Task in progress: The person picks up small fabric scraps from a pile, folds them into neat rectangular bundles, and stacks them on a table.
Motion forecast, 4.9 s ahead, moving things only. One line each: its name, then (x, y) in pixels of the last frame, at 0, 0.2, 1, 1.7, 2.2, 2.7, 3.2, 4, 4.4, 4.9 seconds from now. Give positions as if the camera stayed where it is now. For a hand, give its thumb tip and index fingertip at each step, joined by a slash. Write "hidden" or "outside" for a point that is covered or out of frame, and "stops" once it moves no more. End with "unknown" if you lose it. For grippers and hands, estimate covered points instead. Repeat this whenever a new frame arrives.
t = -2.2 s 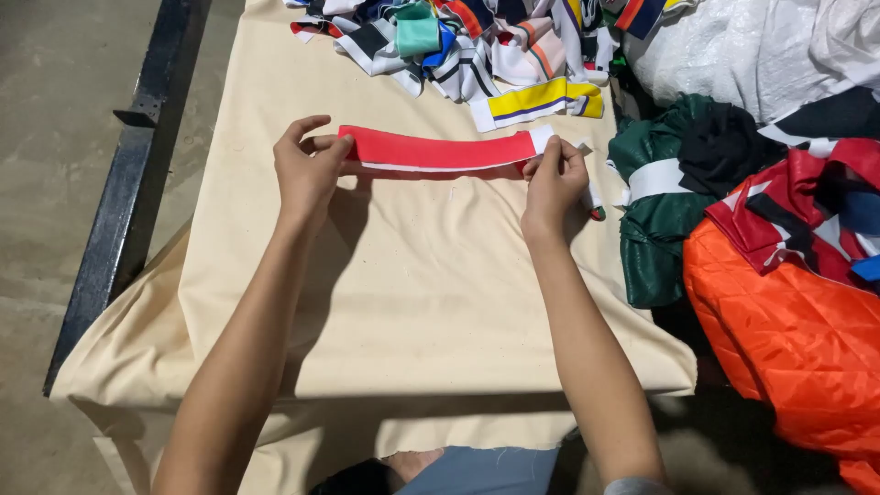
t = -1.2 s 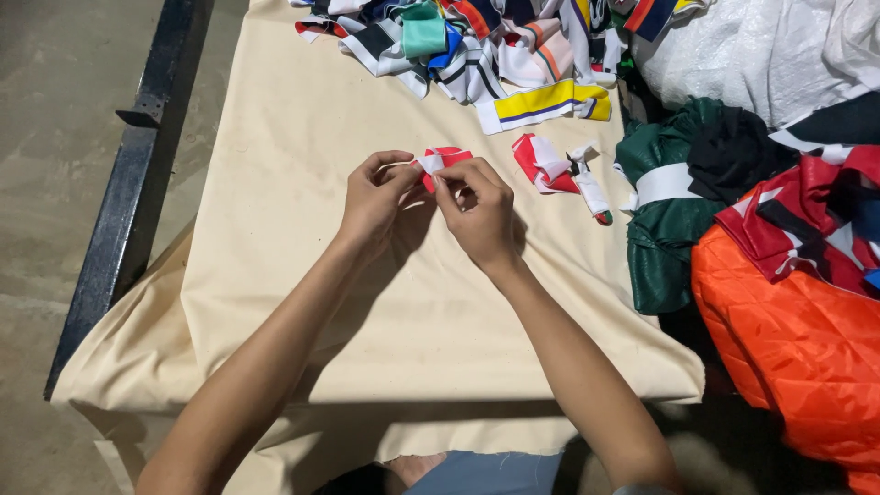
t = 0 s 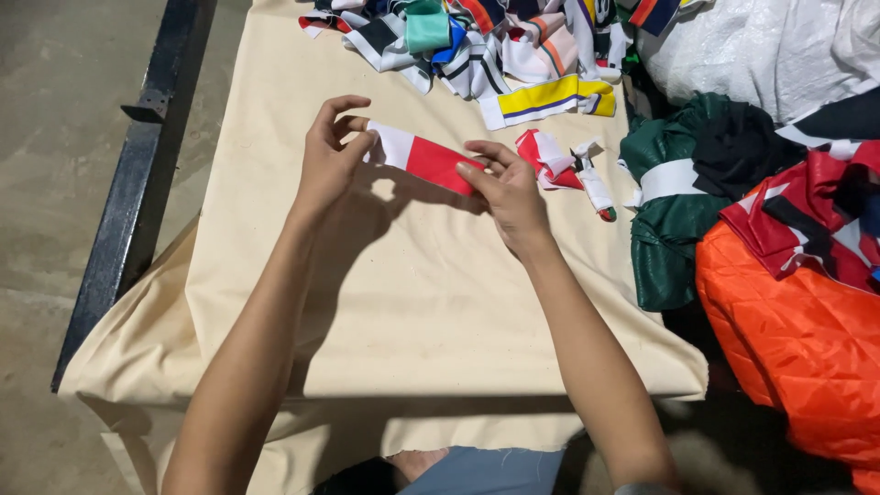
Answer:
red and white fabric strip: (428, 158) (440, 158) (442, 151) (444, 168) (442, 162) (445, 164) (443, 165) (438, 170) (429, 174) (355, 165)
left hand: (373, 138)/(368, 103) (380, 148)/(373, 115) (384, 143)/(363, 119) (439, 170)/(424, 147) (446, 174)/(422, 145) (424, 162)/(416, 131) (413, 166)/(402, 138) (415, 171)/(413, 147) (427, 179)/(409, 168) (343, 187)/(327, 182)
right hand: (457, 164)/(468, 145) (473, 155)/(487, 138) (494, 146)/(500, 143) (446, 166)/(457, 160) (447, 165)/(444, 163) (475, 146)/(458, 154) (463, 159)/(464, 161) (458, 167)/(461, 160) (442, 173)/(445, 159) (360, 139)/(360, 129)

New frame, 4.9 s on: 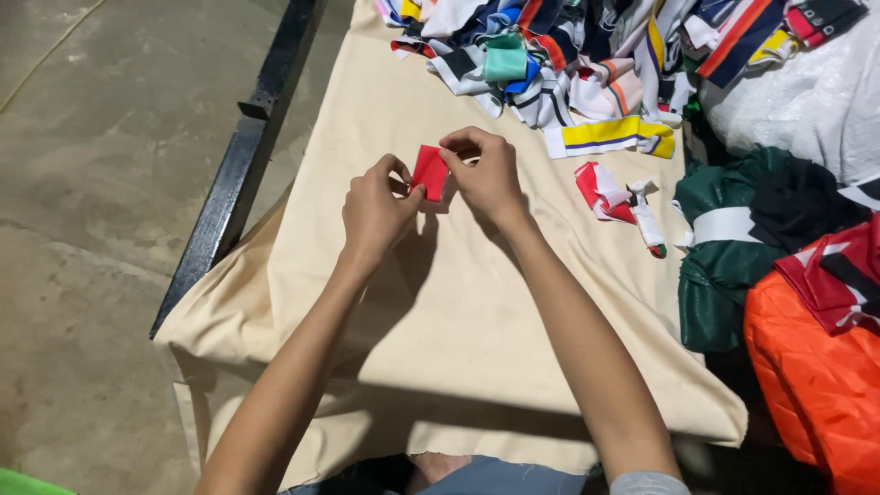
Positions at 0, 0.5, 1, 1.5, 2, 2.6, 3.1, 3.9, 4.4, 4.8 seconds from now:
red and white fabric strip: (430, 173) (377, 183) (373, 182) (348, 172) (347, 174) (356, 174) stops
red and white fabric strip: (602, 193) (602, 193) (602, 193) (602, 193) (602, 193) (602, 193) (598, 162) (497, 183) (504, 183) (495, 184)
left hand: (421, 191)/(408, 185) (367, 200)/(360, 196) (361, 196)/(355, 194) (334, 188)/(326, 185) (331, 189)/(323, 183) (368, 179)/(357, 175) (534, 196)/(524, 195) (482, 160)/(484, 165) (492, 159)/(484, 169) (506, 165)/(498, 158)
right hand: (440, 151)/(441, 142) (383, 163)/(379, 156) (383, 162)/(380, 155) (360, 155)/(357, 148) (360, 157)/(358, 152) (482, 161)/(486, 155) (597, 167)/(601, 167) (523, 168)/(518, 175) (544, 162)/(539, 164) (505, 183)/(502, 174)

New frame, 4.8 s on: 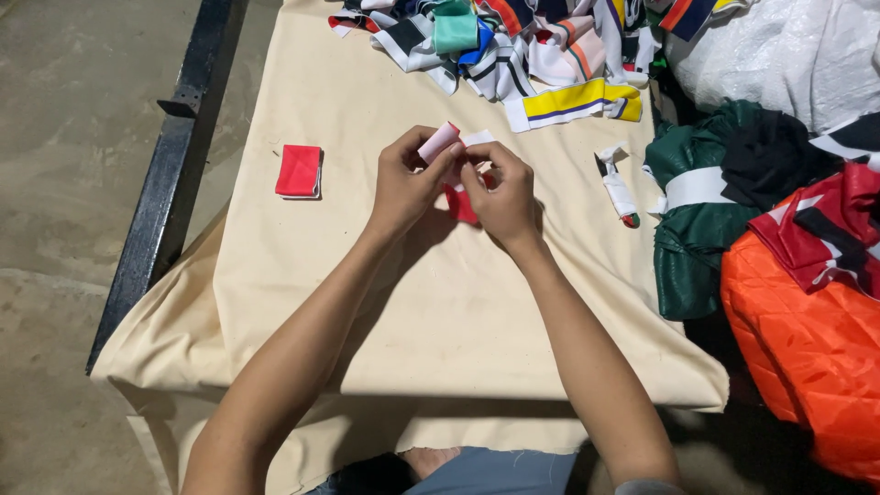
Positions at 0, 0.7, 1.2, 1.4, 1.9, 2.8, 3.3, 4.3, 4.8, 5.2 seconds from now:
red and white fabric strip: (457, 168) (455, 175) (462, 176) (456, 176) (464, 169) (445, 160) (445, 159) (461, 168) (469, 151) (464, 153)
left hand: (461, 147)/(452, 141) (434, 130)/(432, 124) (468, 150)/(456, 144) (464, 143)/(462, 147) (462, 143)/(472, 135) (432, 126)/(432, 108) (440, 129)/(424, 93) (446, 139)/(449, 156) (451, 144)/(464, 170) (449, 150)/(460, 164)
right hand: (463, 166)/(459, 158) (463, 159)/(460, 146) (470, 162)/(461, 116) (473, 168)/(464, 116) (467, 152)/(468, 156) (447, 168)/(456, 187) (459, 171)/(459, 180) (477, 135)/(459, 152) (485, 138)/(482, 136) (471, 150)/(473, 148)

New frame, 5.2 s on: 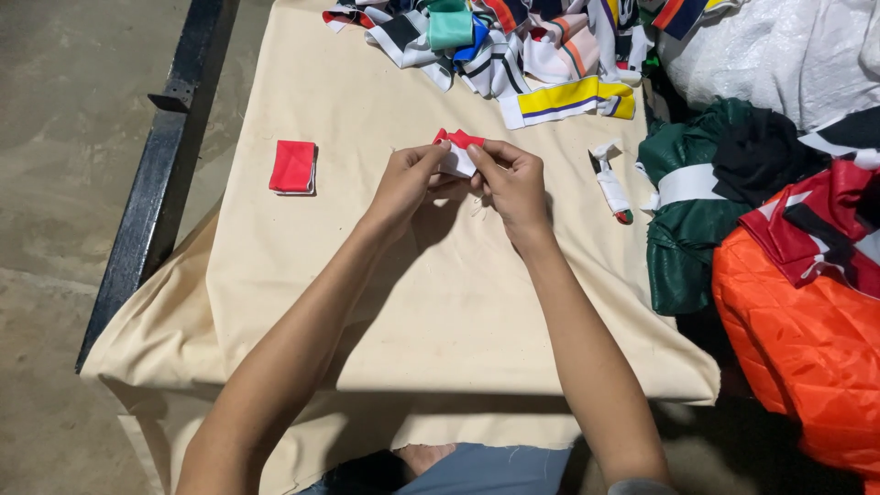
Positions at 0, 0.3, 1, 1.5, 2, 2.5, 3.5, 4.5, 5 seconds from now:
red and white fabric strip: (459, 151) (458, 152) (462, 145) (443, 143) (436, 147) (418, 144) (467, 138) (470, 139) (480, 151)
left hand: (444, 148)/(455, 162) (456, 160)/(458, 155) (449, 160)/(469, 156) (406, 143)/(416, 155) (400, 138)/(413, 146) (343, 121)/(336, 123) (368, 136)/(374, 149) (364, 142)/(363, 143) (432, 152)/(440, 152)
right hand: (467, 148)/(468, 146) (464, 149)/(465, 146) (481, 130)/(464, 140) (514, 127)/(514, 109) (463, 177)/(459, 167) (470, 149)/(480, 178) (575, 119)/(549, 139) (585, 124)/(588, 124) (532, 122)/(538, 120)

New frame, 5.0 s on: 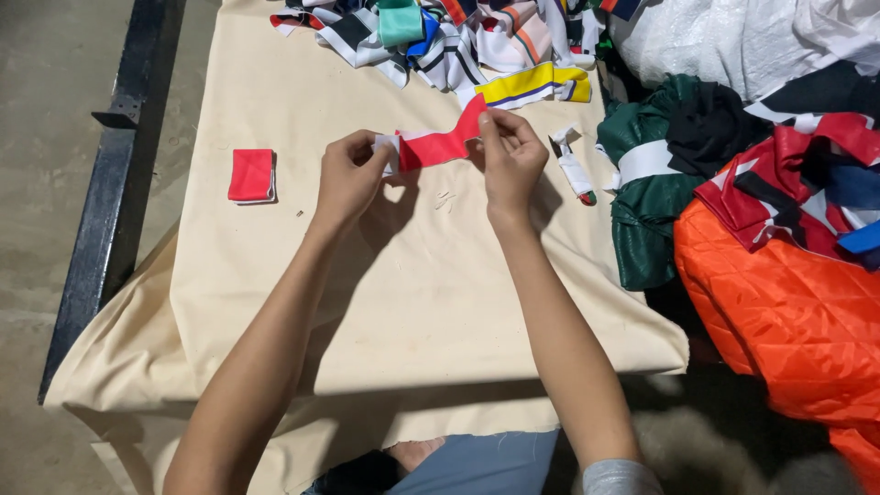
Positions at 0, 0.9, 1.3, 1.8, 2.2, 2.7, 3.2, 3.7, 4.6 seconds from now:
red and white fabric strip: (435, 144) (417, 146) (405, 152) (378, 148) (381, 148) (379, 150) (377, 143) (386, 146) (393, 137)
left hand: (387, 150)/(395, 149) (398, 151)/(412, 144) (378, 136)/(393, 130) (360, 125)/(379, 122) (358, 119)/(378, 114) (356, 119)/(376, 112) (332, 109)/(351, 107) (344, 117)/(365, 116) (335, 117)/(341, 110)
right hand: (483, 112)/(489, 109) (404, 156)/(406, 148) (407, 185)/(409, 122) (404, 204)/(395, 134) (398, 200)/(392, 135) (395, 192)/(392, 149) (409, 177)/(408, 163) (410, 168)/(414, 161) (443, 155)/(444, 118)

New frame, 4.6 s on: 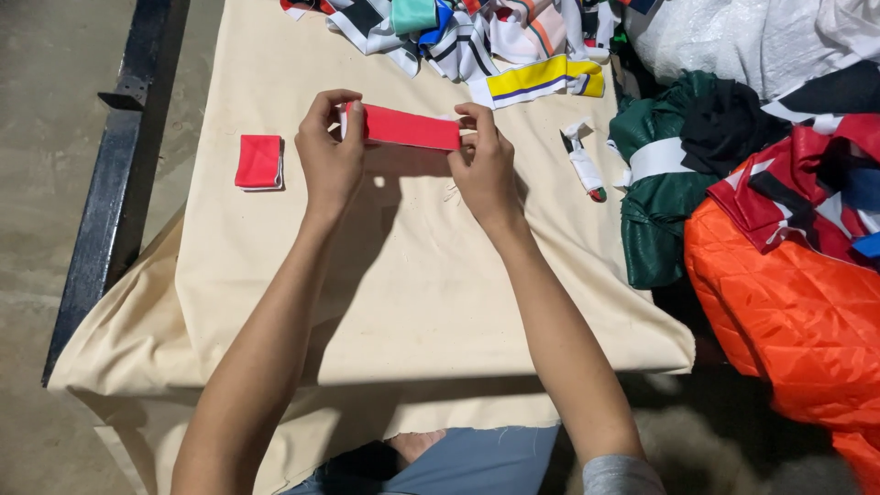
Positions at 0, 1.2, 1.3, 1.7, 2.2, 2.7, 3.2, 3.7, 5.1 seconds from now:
red and white fabric strip: (406, 128) (426, 147) (427, 145) (418, 145) (417, 147) (416, 140) stops
left hand: (348, 106)/(354, 99) (394, 145)/(375, 153) (386, 145)/(375, 153) (373, 144)/(365, 152) (379, 153)/(362, 139) (377, 145)/(368, 122) (372, 143)/(379, 132) (375, 138)/(373, 119) (383, 136)/(374, 131)
right hand: (456, 148)/(458, 110) (459, 141)/(463, 116) (457, 141)/(467, 114) (453, 140)/(467, 118) (458, 138)/(462, 129) (464, 135)/(456, 111) (459, 142)/(456, 136) (463, 139)/(464, 134) (467, 132)/(464, 118)

